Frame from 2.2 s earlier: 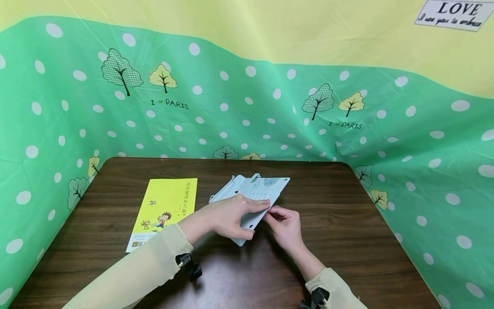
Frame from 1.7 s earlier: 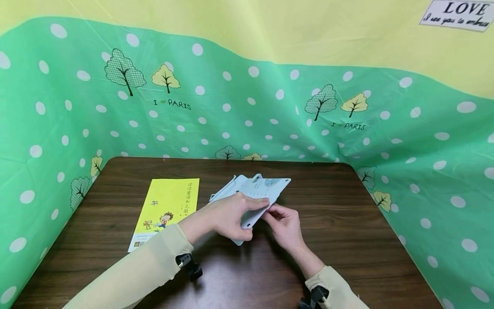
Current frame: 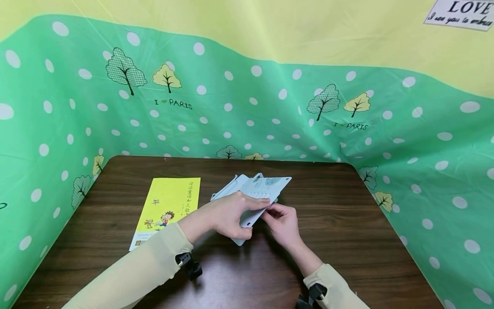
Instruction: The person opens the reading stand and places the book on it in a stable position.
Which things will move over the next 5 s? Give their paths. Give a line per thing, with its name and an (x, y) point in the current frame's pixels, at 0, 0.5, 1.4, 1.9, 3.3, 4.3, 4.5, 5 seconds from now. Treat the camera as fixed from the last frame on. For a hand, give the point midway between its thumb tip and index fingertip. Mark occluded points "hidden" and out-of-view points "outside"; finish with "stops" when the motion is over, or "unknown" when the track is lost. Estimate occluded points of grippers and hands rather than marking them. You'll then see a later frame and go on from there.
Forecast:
left hand: (269, 217) (270, 219) (268, 218) (265, 217) (278, 176) (291, 181) (290, 180) (284, 178)
right hand: (267, 212) (269, 214) (265, 212) (266, 213) (252, 237) (254, 232) (255, 233) (263, 234)

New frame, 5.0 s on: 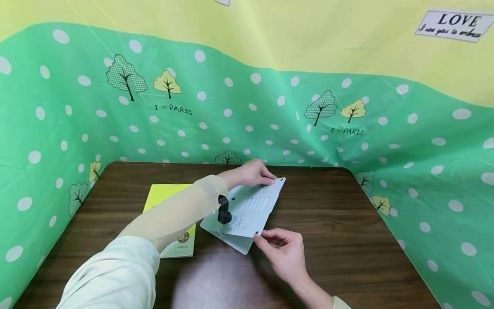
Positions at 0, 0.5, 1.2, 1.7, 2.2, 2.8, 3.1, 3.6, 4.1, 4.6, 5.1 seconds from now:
left hand: (283, 182) (279, 180) (272, 178) (263, 177) (255, 179) (249, 180) (248, 181) (246, 182) (244, 184) (242, 185) (241, 187)
right hand: (264, 238) (270, 240) (280, 237) (289, 231) (298, 221) (301, 213) (302, 210) (304, 205) (303, 201) (303, 198) (303, 195)

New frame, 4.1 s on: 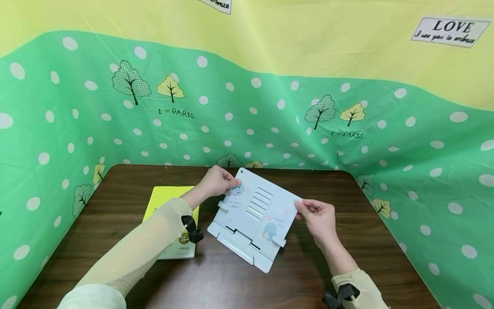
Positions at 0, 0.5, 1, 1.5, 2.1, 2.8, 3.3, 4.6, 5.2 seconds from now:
left hand: (245, 186) (243, 187) (242, 189) (241, 191) (240, 192) (239, 193) (239, 195) stops
right hand: (304, 203) (304, 199) (303, 197) (303, 195) (302, 193) (301, 191) (300, 189) (298, 183) (298, 183)

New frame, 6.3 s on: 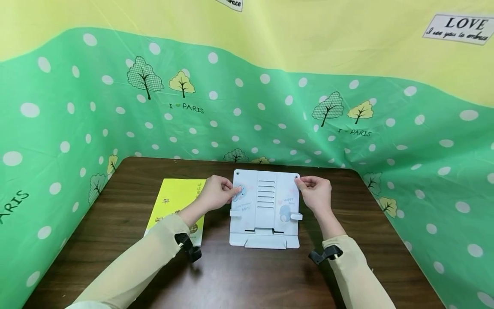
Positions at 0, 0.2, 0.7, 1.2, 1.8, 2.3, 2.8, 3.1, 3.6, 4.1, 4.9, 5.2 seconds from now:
left hand: (245, 193) (242, 193) (229, 192) (219, 191) (209, 192) (198, 187) (186, 185) (179, 187) (167, 195) (160, 203) (161, 207) (159, 208)
right hand: (306, 181) (307, 181) (303, 183) (291, 187) (277, 191) (266, 193) (254, 195) (244, 200) (224, 207) (209, 223) (206, 218) (203, 219)

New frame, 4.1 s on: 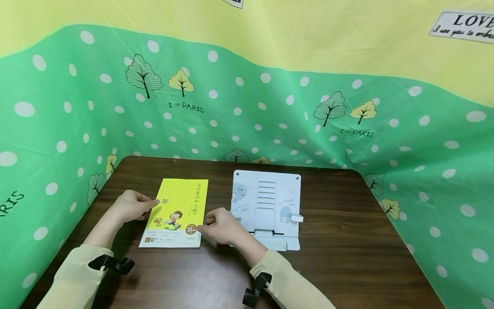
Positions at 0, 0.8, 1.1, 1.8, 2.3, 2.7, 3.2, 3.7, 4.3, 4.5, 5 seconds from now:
yellow book: (176, 212) (176, 213) (174, 215) (171, 216) (169, 216) (167, 217) (164, 215) (164, 212) (169, 204) (171, 200) (177, 192)
left hand: (159, 203) (160, 207) (158, 208) (156, 210) (152, 210) (150, 206) (148, 203) (147, 200) (150, 193) (151, 190) (155, 185)
right hand: (208, 224) (205, 219) (202, 220) (202, 221) (200, 223) (197, 225) (195, 223) (195, 221) (199, 214) (202, 210) (211, 203)

